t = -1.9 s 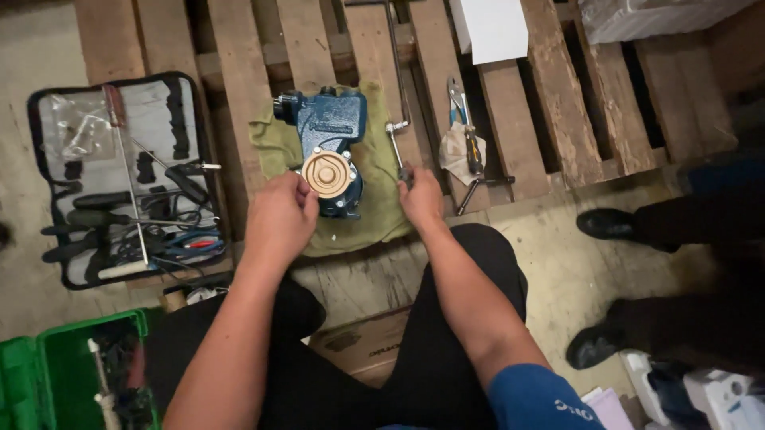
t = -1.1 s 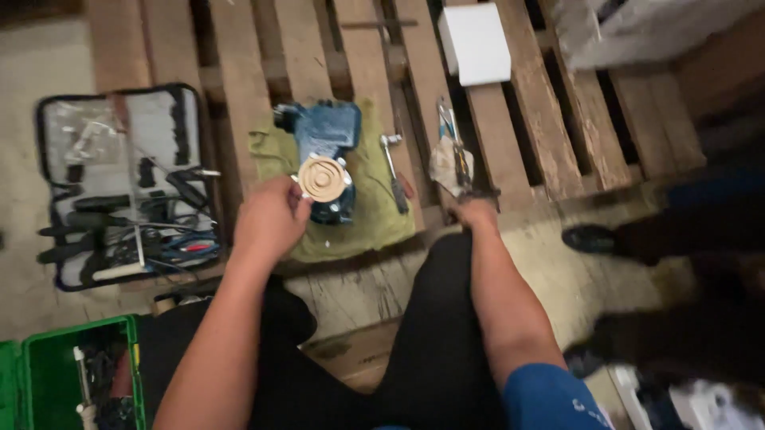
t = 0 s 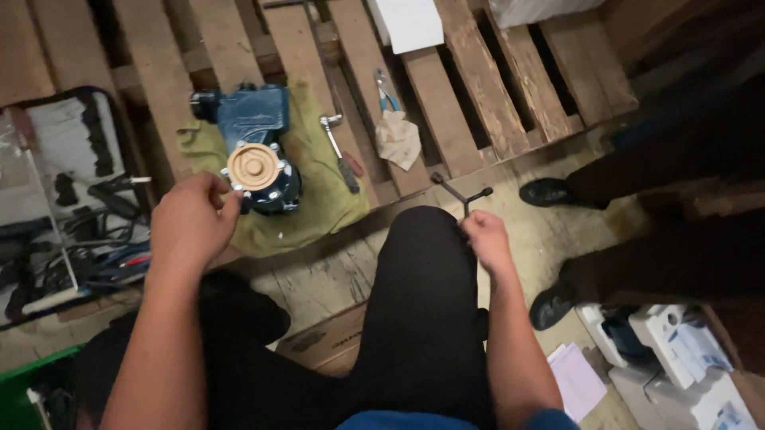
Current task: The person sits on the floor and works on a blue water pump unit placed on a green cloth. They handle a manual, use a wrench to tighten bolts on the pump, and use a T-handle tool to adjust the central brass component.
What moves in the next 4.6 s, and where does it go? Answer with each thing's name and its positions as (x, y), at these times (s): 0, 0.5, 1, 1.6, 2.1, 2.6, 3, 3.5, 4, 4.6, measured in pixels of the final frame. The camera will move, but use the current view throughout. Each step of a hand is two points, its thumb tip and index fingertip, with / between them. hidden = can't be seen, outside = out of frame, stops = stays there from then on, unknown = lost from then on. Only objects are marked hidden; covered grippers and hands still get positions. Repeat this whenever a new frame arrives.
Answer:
black Y-shaped socket wrench: (465, 201) (339, 258) (281, 202) (287, 200) (282, 210) (291, 220) (303, 230) (303, 231) (301, 227) (303, 224)
left hand: (235, 201)/(223, 199) (365, 254)/(381, 237) (305, 196)/(322, 210) (312, 202)/(318, 204) (311, 194)/(316, 207) (317, 204)/(319, 219) (325, 211)/(322, 230) stops
right hand: (462, 223)/(464, 232) (346, 290)/(349, 285) (417, 122)/(412, 123) (403, 131)/(414, 120) (439, 180)/(443, 176) (464, 208)/(469, 196) (451, 206)/(457, 195) (451, 203)/(457, 193) (460, 194)/(463, 186) (501, 163)/(496, 166)

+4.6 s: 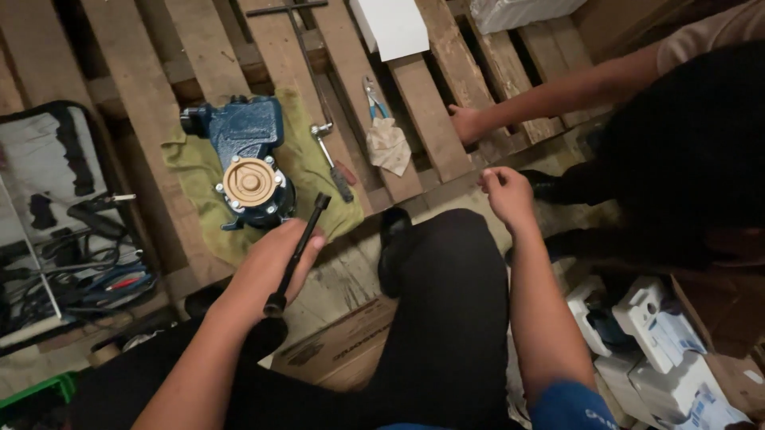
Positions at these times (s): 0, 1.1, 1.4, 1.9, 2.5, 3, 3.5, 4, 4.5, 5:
black Y-shaped socket wrench: (298, 253) (303, 255) (307, 251) (280, 234) (240, 208) (193, 215) (157, 148) (203, 119) (199, 145) (187, 146)
screwdriver with yellow and black handle: hidden (525, 118) (410, 94) (11, 218) (19, 228) stops
left hand: (318, 236)/(318, 250) (317, 248)/(308, 252) (308, 266)/(299, 276) (293, 301)/(290, 308) (260, 228)/(252, 244) (202, 217)/(226, 198) (126, 137)/(170, 105) (178, 160)/(144, 108) (187, 173)/(183, 151) (162, 144)/(153, 111)
right hand: (488, 174)/(483, 177) (513, 114)/(519, 113) (407, 92)/(402, 86) (47, 238)/(56, 212) (252, 192)/(224, 160) (240, 165)/(238, 158) (225, 139)/(231, 142) (193, 147)/(183, 140) (191, 165)/(187, 157) (195, 163)/(195, 159)

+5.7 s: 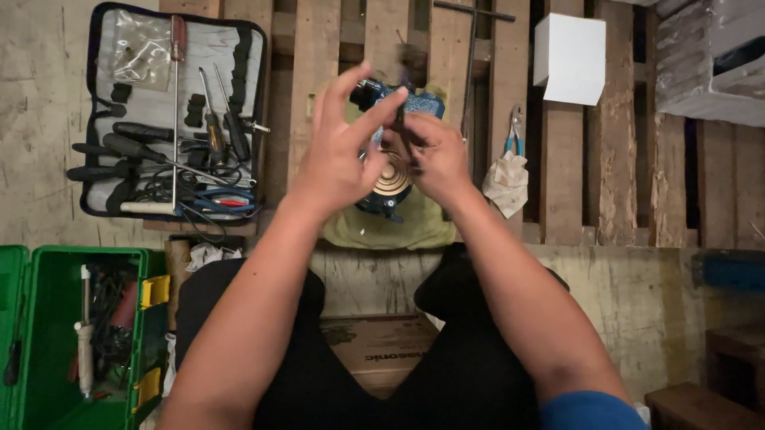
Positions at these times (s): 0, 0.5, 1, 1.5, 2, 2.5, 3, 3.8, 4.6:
black Y-shaped socket wrench: (400, 122) (394, 129) (394, 131) (394, 128) (392, 131) (389, 132) (392, 126) (381, 139) (388, 130)
left hand: (376, 147)/(402, 98) (384, 169)/(386, 105) (356, 116)/(356, 62) (385, 147)/(387, 160) (376, 124)/(363, 48) (398, 169)/(398, 167) (323, 130)/(333, 94) (360, 129)/(370, 92) (390, 132)/(376, 109)
right hand: (393, 140)/(388, 128) (396, 140)/(383, 119) (383, 145)/(389, 127) (388, 144)/(385, 129) (386, 137)/(376, 134) (393, 139)/(383, 119) (381, 138)/(379, 129) (372, 145)/(376, 137) (394, 144)/(384, 132)

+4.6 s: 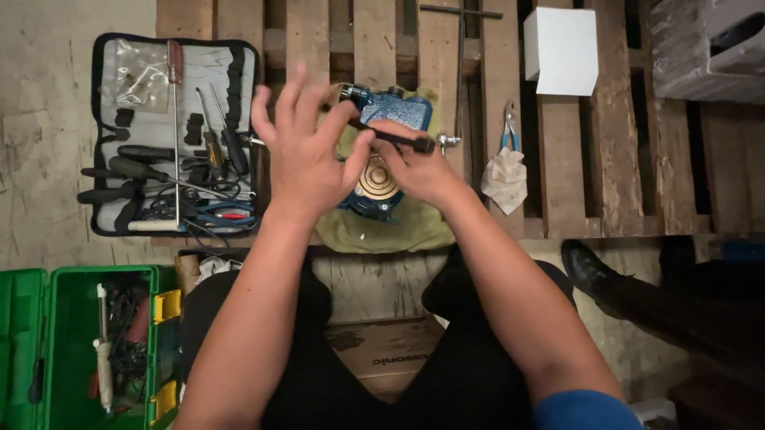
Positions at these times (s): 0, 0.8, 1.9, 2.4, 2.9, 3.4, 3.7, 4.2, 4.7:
black Y-shaped socket wrench: (373, 133) (383, 128) (380, 126) (443, 109) (442, 153) (414, 163) (411, 165) (410, 164) (413, 173)
left hand: (372, 134)/(355, 113) (345, 136)/(354, 91) (366, 162)/(369, 140) (375, 152)/(375, 149) (369, 152)/(379, 149) (381, 148)/(365, 143) (373, 151)/(372, 146) (375, 157)/(374, 142) (385, 155)/(378, 136)
right hand: (380, 146)/(369, 135) (374, 145)/(369, 145) (386, 127)/(364, 122) (439, 123)/(427, 116) (422, 168)/(424, 158) (405, 171)/(398, 164) (405, 170)/(394, 167) (396, 174)/(403, 166) (398, 183)/(393, 170)

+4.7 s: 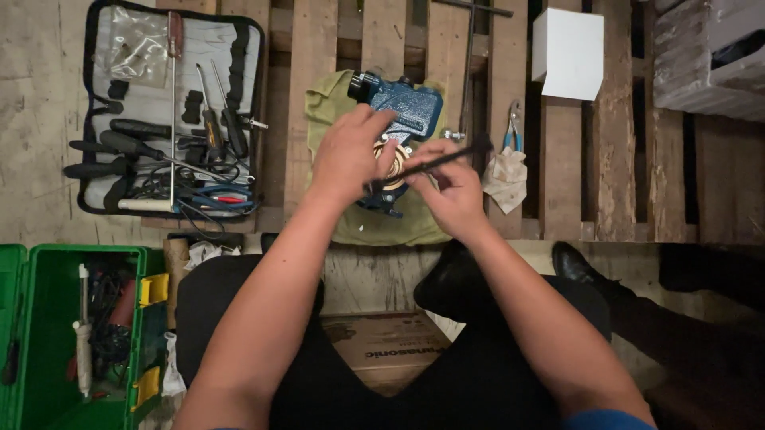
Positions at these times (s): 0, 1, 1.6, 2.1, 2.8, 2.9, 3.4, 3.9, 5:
black Y-shaped socket wrench: (424, 166) (425, 160) (424, 158) (433, 157) (418, 158) (418, 162) (424, 149) (426, 156) (419, 162)
left hand: (395, 145)/(389, 125) (396, 156)/(398, 154) (410, 177)/(402, 176) (422, 173)/(415, 171) (413, 177)/(399, 171) (414, 174)/(398, 170) (406, 180)/(398, 176) (417, 186)/(404, 167) (409, 179)/(400, 176)
right hand: (408, 175)/(405, 162) (417, 170)/(424, 157) (426, 163)/(410, 155) (419, 166)/(431, 156) (413, 168)/(422, 158) (405, 172)/(418, 162) (420, 156)/(407, 150) (412, 170)/(417, 161) (418, 169)/(408, 154)

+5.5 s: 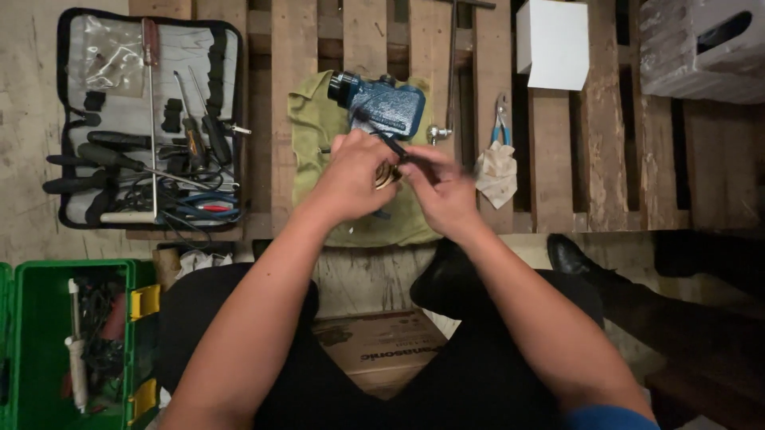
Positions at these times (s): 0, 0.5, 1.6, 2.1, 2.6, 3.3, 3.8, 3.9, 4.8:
black Y-shaped socket wrench: (404, 155) (409, 165) (469, 137) (452, 146) (383, 167) (357, 172) (371, 173) (373, 161) (346, 186)
left hand: (395, 191)/(387, 171) (397, 183)/(395, 167) (394, 179)/(387, 173) (371, 131)/(360, 144) (293, 120)/(307, 110) (352, 198)/(350, 180) (358, 193)/(352, 184) (362, 192)/(352, 180) (350, 196)/(350, 182)
right hand: (399, 168)/(396, 158) (398, 177)/(406, 162) (460, 143)/(444, 136) (436, 155)/(443, 140) (371, 174)/(374, 166) (349, 183)/(346, 173) (353, 158)/(353, 180) (366, 140)/(355, 174) (342, 193)/(346, 181)

